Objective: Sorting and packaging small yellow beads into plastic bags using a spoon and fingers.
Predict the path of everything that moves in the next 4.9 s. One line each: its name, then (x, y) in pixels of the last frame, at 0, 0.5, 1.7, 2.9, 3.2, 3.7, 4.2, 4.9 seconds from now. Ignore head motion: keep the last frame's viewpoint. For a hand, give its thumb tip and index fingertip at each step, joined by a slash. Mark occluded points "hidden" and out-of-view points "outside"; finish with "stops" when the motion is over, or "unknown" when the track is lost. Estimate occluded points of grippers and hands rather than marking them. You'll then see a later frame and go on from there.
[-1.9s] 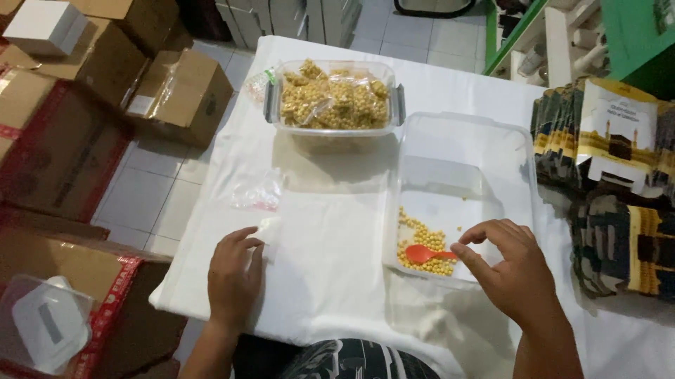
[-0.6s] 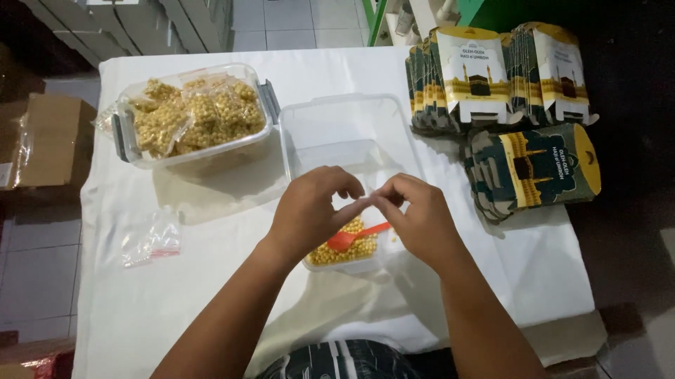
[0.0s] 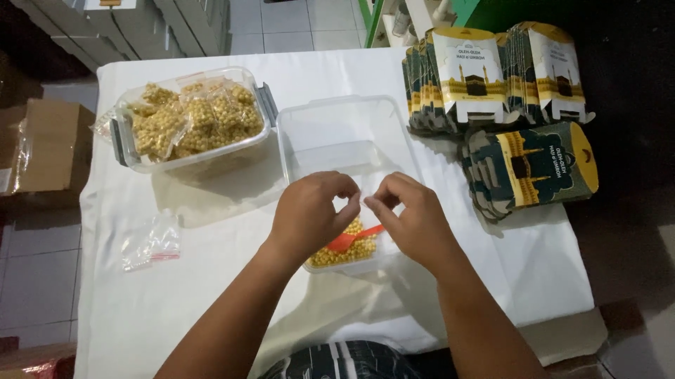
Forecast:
orange plastic spoon: (351, 239) (351, 239) (351, 239) (342, 238) (340, 247) (338, 238) (338, 252) (407, 193)
small clear zip bag: (362, 202) (366, 203) (370, 208) (345, 184) (345, 186) (344, 185) (342, 185) (349, 206)
left hand: (359, 197)/(357, 195) (360, 220)/(376, 189) (371, 217)/(377, 200) (354, 181)/(348, 169) (353, 183)/(347, 170) (353, 186)/(347, 165) (354, 184)/(347, 167) (362, 213)/(360, 188)
right hand: (369, 200)/(374, 209) (366, 206)/(371, 208) (370, 199)/(386, 219) (370, 241)/(370, 240) (366, 246)/(367, 246) (362, 231)/(362, 230) (367, 242)/(367, 244) (445, 188)/(452, 197)

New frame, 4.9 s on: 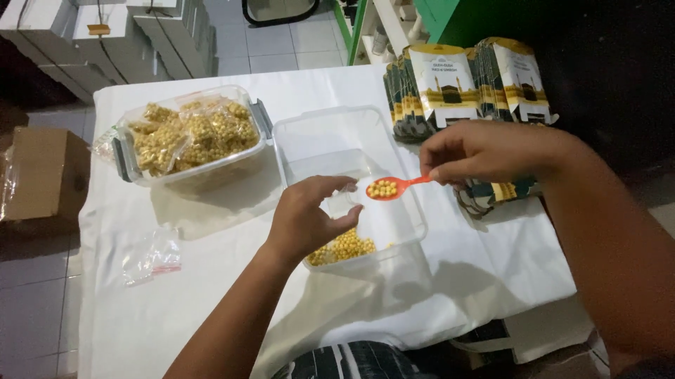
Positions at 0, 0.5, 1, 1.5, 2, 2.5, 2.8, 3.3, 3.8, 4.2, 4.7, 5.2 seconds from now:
orange plastic spoon: (394, 186) (384, 188) (363, 199) (352, 248) (342, 232) (333, 249) (349, 229) (388, 186) (384, 189) (380, 185) (345, 198) (337, 249)
small clear zip bag: (343, 202) (344, 204) (331, 183) (330, 186) (332, 187) (333, 188) (333, 189) (340, 205) (341, 207) (341, 206) (325, 181) (323, 177)
left hand: (355, 209)/(352, 185) (359, 210)/(354, 183) (341, 180)/(334, 166) (343, 181)/(334, 166) (348, 181)/(336, 167) (347, 186)/(337, 169) (351, 185)/(339, 170) (358, 207)/(351, 183) (360, 212)/(352, 187) (359, 210)/(352, 188) (335, 179)/(332, 163) (335, 177)/(328, 148)
right hand: (428, 179)/(435, 187) (411, 177)/(407, 181) (396, 196)/(395, 203) (367, 241)/(372, 239) (364, 227)/(365, 224) (357, 240)/(356, 238) (378, 220)/(377, 223) (428, 180)/(415, 181) (409, 183)/(409, 185) (408, 175)/(405, 177) (369, 198)/(368, 199) (354, 240)/(355, 242)

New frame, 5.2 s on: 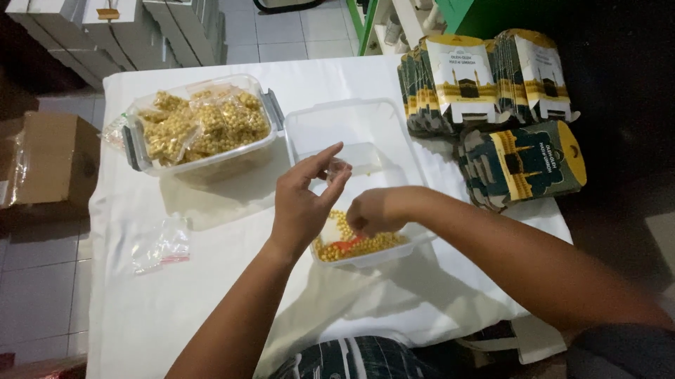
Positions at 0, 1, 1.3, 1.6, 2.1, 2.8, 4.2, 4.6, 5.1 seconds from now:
orange plastic spoon: (346, 245) (399, 168) (390, 176) (390, 176) (381, 138) (349, 232) stops
small clear zip bag: (336, 173) (342, 189) (346, 192) (349, 192) (345, 179) (341, 194) (357, 191) (351, 187) (170, 108)
left hand: (349, 173)/(342, 143) (359, 192)/(360, 156) (362, 198)/(365, 161) (359, 200)/(365, 165) (360, 183)/(357, 153) (360, 193)/(352, 150) (355, 172)/(359, 173) (353, 174)/(355, 173) (184, 103)/(170, 87)
right hand: (364, 236)/(364, 238) (443, 163)/(436, 171) (426, 171)/(422, 175) (422, 169)/(420, 169) (420, 141)/(415, 145) (347, 187)/(355, 188) (365, 171)/(366, 176) (357, 172)/(367, 180) (349, 216)/(362, 210)

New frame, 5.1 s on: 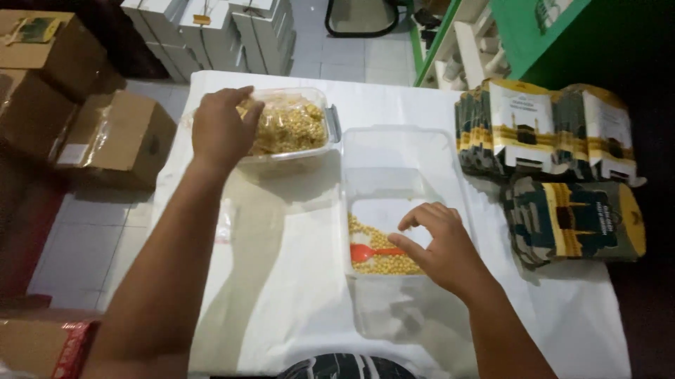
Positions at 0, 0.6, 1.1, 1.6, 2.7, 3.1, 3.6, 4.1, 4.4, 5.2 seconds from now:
small clear zip bag: hidden (216, 247) (196, 210) (408, 212) (415, 226) (412, 224) (411, 222) (416, 220) (413, 219) (410, 217)
left hand: (260, 106)/(250, 91) (216, 251)/(216, 248) (193, 212)/(171, 206) (402, 210)/(415, 200) (414, 220)/(411, 216) (407, 226)/(404, 226) (406, 230)/(400, 228) (407, 229)/(424, 208) (407, 234)/(421, 205) (413, 226)/(419, 202)
right hand: (388, 235)/(400, 233) (390, 245)/(399, 247) (388, 243)/(395, 239) (411, 225)/(412, 218) (410, 227)/(418, 236) (414, 216)/(414, 227) (416, 226)/(419, 235) (413, 225)/(419, 217) (413, 223)/(419, 217) (425, 219)/(429, 221)

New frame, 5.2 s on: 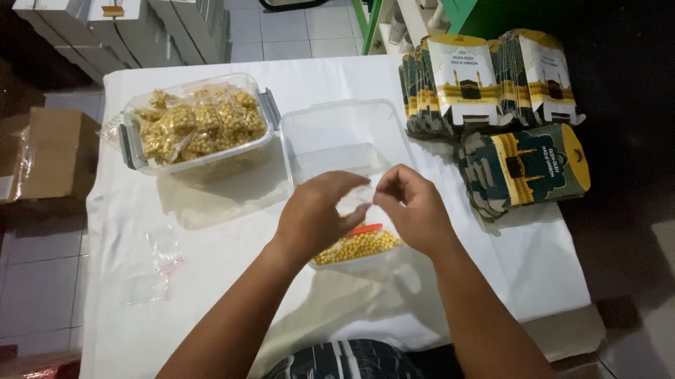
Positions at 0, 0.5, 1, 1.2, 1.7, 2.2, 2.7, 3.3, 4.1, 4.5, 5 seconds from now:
orange plastic spoon: (359, 231) (359, 231) (359, 231) (359, 231) (359, 231) hidden hidden hidden (386, 203) (384, 186) (399, 157)
clear plastic tub of loose beads: (352, 182) (344, 182) (329, 212) (336, 214) (349, 189) stops
small clear zip bag: (361, 197) (330, 198) (322, 243) (326, 241) (340, 202) (346, 220) (336, 219) (336, 219) (341, 190) (342, 198) (333, 193)
left hand: (366, 205)/(368, 180) (341, 203)/(339, 181) (329, 247)/(322, 234) (335, 248)/(330, 229) (350, 208)/(347, 186) (354, 223)/(354, 201) (343, 228)/(338, 207) (344, 224)/(341, 203) (351, 199)/(339, 171) (355, 207)/(347, 177) (346, 198)/(337, 174)
right hand: (376, 196)/(381, 197) (412, 196)/(413, 178) (411, 252)/(413, 219) (416, 245)/(417, 207) (398, 191)/(389, 155) (333, 226)/(340, 224) (368, 225)/(381, 230) (377, 237)/(385, 239) (417, 187)/(410, 198) (408, 168)/(407, 179) (437, 151)/(444, 168)

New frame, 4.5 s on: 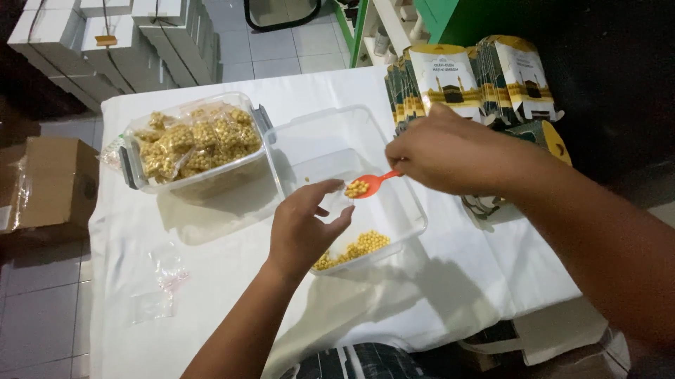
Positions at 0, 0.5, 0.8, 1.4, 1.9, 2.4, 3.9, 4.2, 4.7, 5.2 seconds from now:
orange plastic spoon: (372, 183) (384, 156) (343, 205) (341, 233) (381, 194) (374, 192) hidden (336, 242) (345, 228) (385, 188)
small clear zip bag: (336, 201) (327, 196) (327, 191) (326, 191) (332, 201) (337, 207) (334, 199) (332, 202) (330, 195) (336, 205)
left hand: (349, 209)/(339, 181) (339, 201)/(329, 178) (337, 197)/(324, 172) (338, 198)/(325, 173) (345, 207)/(338, 182) (352, 215)/(347, 187) (347, 202)/(334, 181) (345, 204)/(334, 179) (345, 203)/(333, 174) (351, 211)/(342, 181)
right hand: (395, 167)/(396, 179) (421, 150)/(429, 166) (349, 196)/(360, 203) (366, 227)/(365, 229) (416, 188)/(411, 193) (403, 183)/(402, 188) (338, 194)/(343, 200) (351, 224)/(350, 226) (371, 218)/(369, 221) (418, 178)/(414, 185)

